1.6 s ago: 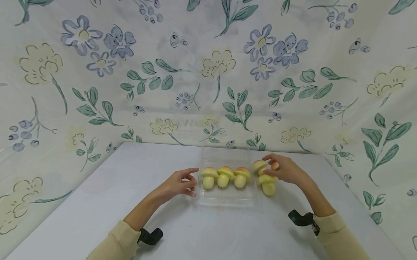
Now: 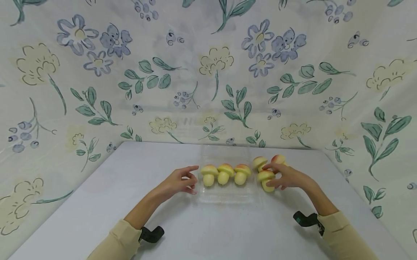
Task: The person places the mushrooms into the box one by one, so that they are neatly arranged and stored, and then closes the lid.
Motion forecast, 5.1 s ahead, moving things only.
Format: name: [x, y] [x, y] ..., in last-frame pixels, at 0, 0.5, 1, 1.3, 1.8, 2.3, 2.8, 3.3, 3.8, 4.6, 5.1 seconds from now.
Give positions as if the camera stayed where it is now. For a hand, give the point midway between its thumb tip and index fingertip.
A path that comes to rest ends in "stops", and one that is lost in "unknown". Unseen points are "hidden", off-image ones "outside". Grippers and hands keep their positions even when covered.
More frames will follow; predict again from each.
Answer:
yellow toy mushroom with red-tinted cap: [267, 181] [267, 181] [267, 181] [268, 180] [269, 178] [269, 175] [267, 171] [254, 168] [239, 170] [217, 179] [211, 182]
right hand: [253, 177] [252, 177] [252, 176] [253, 175] [254, 173] [254, 170] [252, 165] [240, 163] [224, 163] [204, 173] [198, 177]

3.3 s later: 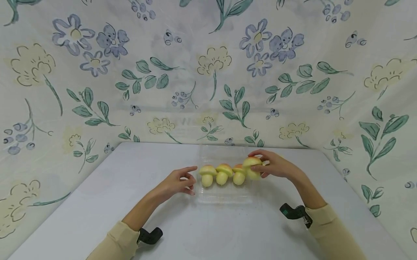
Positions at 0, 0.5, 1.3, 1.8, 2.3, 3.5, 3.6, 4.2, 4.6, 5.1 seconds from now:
yellow toy mushroom with red-tinted cap: [253, 168] [237, 170] [216, 179] [209, 183] [208, 185] stops
right hand: [238, 163] [223, 164] [202, 174] [196, 177] [197, 180] [221, 167] [225, 165] [241, 161] [251, 158] [261, 152]

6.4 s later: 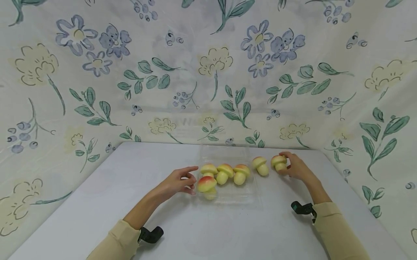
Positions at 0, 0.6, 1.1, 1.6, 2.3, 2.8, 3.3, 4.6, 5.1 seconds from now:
yellow toy mushroom with red-tinted cap: [280, 163] [278, 163] [278, 165] [279, 164] [276, 158] [270, 156] [259, 158] [230, 177] [227, 180]
right hand: [268, 162] [267, 163] [265, 163] [266, 163] [263, 158] [256, 156] [246, 158] [218, 176] [216, 178]

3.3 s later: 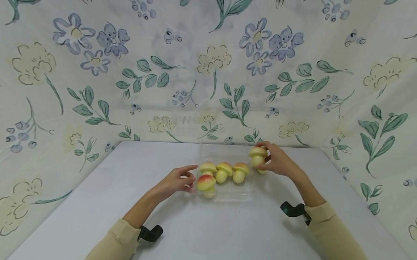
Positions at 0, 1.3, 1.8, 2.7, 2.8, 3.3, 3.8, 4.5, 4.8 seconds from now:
yellow toy mushroom with red-tinted cap: [258, 156] [229, 175] [225, 178] [225, 185] [225, 185] [227, 185] stops
right hand: [245, 156] [217, 175] [215, 176] [216, 181] [217, 181] [220, 180] [226, 173] [238, 162] [244, 159]

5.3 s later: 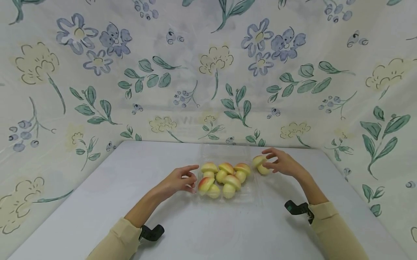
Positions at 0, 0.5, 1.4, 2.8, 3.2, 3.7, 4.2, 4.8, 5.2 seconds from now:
yellow toy mushroom with red-tinted cap: [261, 165] [261, 165] [261, 164] [264, 164] [265, 161] [261, 161] [256, 163] [253, 168] [249, 171]
right hand: [251, 158] [252, 159] [248, 162] [251, 164] [252, 162] [247, 161] [243, 163] [238, 167] [234, 172]

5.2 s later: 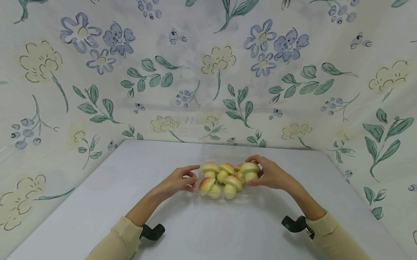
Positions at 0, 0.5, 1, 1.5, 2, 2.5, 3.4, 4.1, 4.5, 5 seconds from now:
yellow toy mushroom with red-tinted cap: [250, 172] [246, 176] [246, 181] [245, 186] stops
clear plastic box lid: [227, 152] [227, 152] [227, 152] [227, 152] [227, 152] [227, 152] [227, 152] [227, 152] [227, 149] [229, 138]
right hand: [235, 172] [231, 176] [234, 178] [235, 180] [235, 182] [236, 179] [243, 158] [241, 155] [241, 152] [242, 147]

